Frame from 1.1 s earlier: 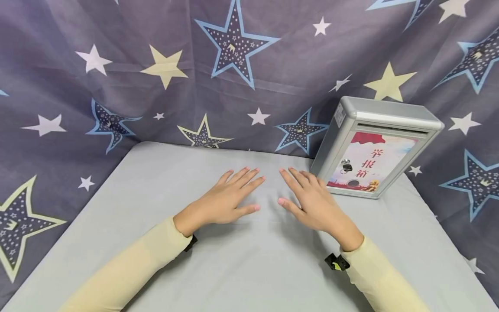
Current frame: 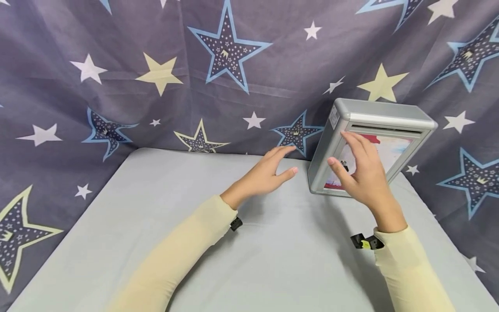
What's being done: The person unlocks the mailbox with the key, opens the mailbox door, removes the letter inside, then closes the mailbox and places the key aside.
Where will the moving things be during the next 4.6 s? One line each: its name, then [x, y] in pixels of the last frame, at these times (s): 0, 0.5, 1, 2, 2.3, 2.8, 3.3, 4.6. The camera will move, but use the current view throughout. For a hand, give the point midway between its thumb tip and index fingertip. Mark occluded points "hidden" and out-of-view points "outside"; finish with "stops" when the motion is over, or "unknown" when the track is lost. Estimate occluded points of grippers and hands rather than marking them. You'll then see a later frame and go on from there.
silver mailbox with hinged door: [366, 147] [366, 147] [366, 147] [366, 150] [366, 150] [366, 150] [364, 150] [340, 138]
small black-headed keys: [345, 166] [345, 166] [345, 166] [345, 166] [345, 166] [345, 166] [341, 168] [311, 157]
left hand: [290, 157] [305, 158] [314, 159] [322, 152] [323, 150] [321, 148] [319, 148] [289, 136]
right hand: [328, 145] [379, 130] [422, 130] [402, 152] [395, 156] [395, 159] [391, 159] [366, 145]

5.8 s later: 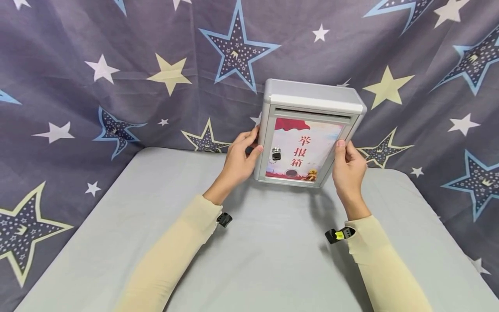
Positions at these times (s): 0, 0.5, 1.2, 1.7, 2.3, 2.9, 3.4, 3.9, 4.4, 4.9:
silver mailbox with hinged door: [305, 136] [297, 138] [294, 142] stops
small black-headed keys: [276, 156] [270, 157] [268, 161] [268, 160] stops
left hand: [255, 136] [249, 139] [247, 143] stops
right hand: [331, 144] [321, 148] [317, 151] [317, 144] [326, 143] [292, 152] [268, 160] [262, 161] stops

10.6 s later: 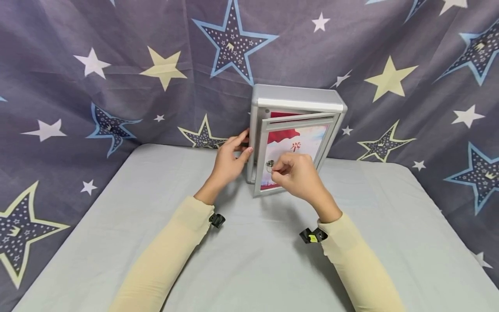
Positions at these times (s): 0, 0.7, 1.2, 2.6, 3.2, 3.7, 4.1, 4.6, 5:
small black-headed keys: [271, 165] [277, 173] [283, 180] [321, 198] [344, 202] hidden hidden hidden hidden
left hand: [244, 138] [244, 139] [244, 139] [244, 139] [245, 138] [245, 138] [244, 137] [247, 141] [262, 153]
right hand: [268, 173] [273, 180] [281, 185] [321, 199] [341, 201] [345, 198] stops

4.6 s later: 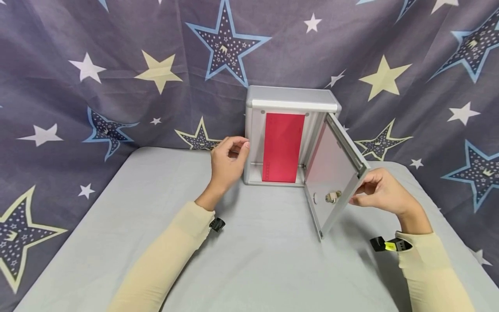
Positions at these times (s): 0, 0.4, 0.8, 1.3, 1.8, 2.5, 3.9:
left hand: [243, 142] [257, 154] [268, 160] [274, 151] [271, 144] [266, 142] [267, 146]

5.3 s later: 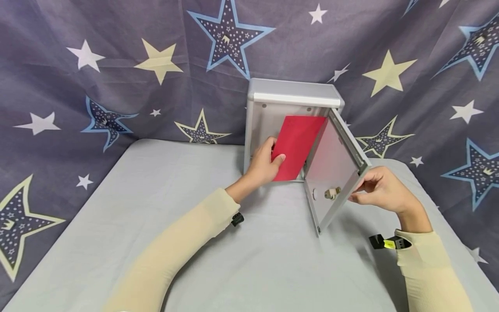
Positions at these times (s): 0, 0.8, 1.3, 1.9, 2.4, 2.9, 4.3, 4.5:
red envelope: [296, 148] [278, 156] [252, 153] [228, 144] [208, 142] [208, 155] [208, 177] [207, 177]
left hand: [277, 151] [259, 159] [235, 156] [213, 144] [197, 141] [196, 153] [193, 172] [193, 173]

